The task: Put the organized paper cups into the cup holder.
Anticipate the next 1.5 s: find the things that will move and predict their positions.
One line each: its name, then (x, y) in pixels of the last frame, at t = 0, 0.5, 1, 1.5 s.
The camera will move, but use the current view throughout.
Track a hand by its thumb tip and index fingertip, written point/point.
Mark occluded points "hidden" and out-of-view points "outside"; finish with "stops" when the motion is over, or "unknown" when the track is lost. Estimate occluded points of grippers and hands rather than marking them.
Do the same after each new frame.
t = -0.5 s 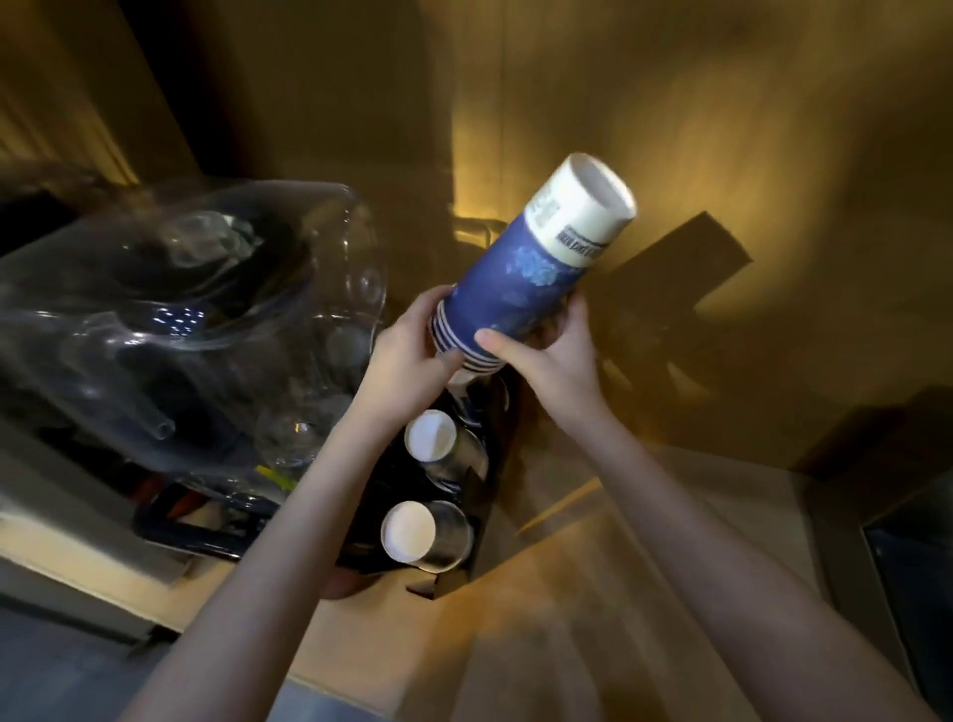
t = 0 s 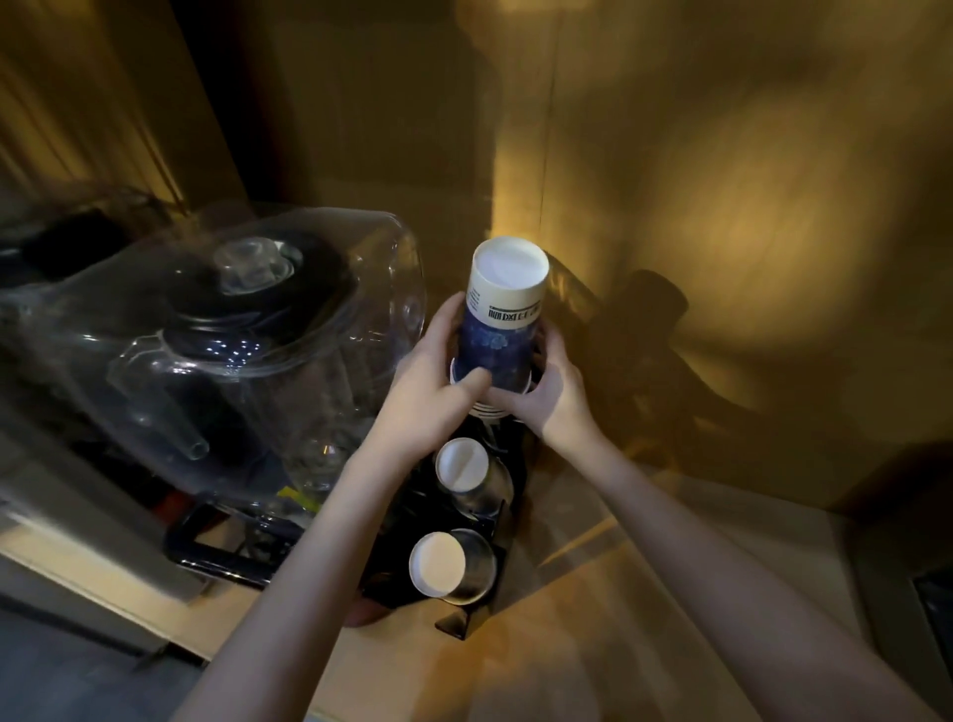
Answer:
stack of blue and white paper cups: (500, 325) (493, 361) (501, 380) (501, 392)
left hand: (489, 379)/(469, 292) (495, 353)/(490, 299) (515, 391)/(511, 352) (501, 422)/(496, 362)
right hand: (470, 389)/(528, 315) (488, 414)/(515, 341) (501, 427)/(521, 378) (515, 443)/(524, 394)

